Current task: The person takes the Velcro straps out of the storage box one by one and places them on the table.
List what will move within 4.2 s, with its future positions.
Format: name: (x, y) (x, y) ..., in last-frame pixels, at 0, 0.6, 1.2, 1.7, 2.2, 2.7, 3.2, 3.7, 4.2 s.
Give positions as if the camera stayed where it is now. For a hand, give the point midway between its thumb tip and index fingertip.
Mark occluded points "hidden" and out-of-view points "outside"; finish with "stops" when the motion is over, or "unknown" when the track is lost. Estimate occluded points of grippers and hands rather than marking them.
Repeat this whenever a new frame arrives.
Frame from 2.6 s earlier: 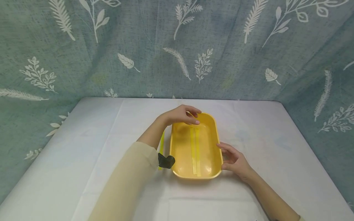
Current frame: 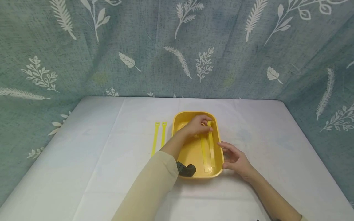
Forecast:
yellow Velcro strap: (211, 144) (209, 133) (201, 125) (191, 121) (176, 122) (158, 125) (144, 134) (139, 143) (144, 143)
left hand: (206, 125) (207, 114) (197, 111) (188, 106) (174, 106) (156, 108) (142, 118) (138, 128) (143, 131)

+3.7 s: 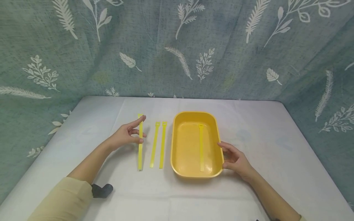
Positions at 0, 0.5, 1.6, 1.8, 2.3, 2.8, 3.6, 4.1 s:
left hand: (139, 128) (143, 130) (143, 134) (143, 134) (145, 130) (152, 122) (179, 112) (192, 117)

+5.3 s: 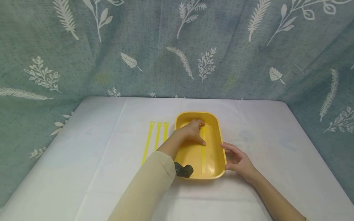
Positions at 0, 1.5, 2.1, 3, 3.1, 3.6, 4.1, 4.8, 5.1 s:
yellow Velcro strap: (204, 149) (207, 137) (205, 128) (188, 121) (185, 121) (171, 125) (159, 125) (139, 132) (135, 140)
left hand: (199, 134) (204, 119) (203, 116) (184, 108) (181, 108) (168, 112) (157, 113) (137, 118) (134, 126)

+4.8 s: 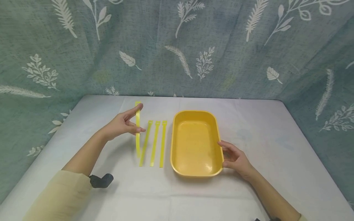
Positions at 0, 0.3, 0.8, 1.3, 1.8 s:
yellow Velcro strap: (138, 130) (134, 138) (136, 142) stops
left hand: (136, 117) (133, 125) (135, 132) (136, 133) (134, 136)

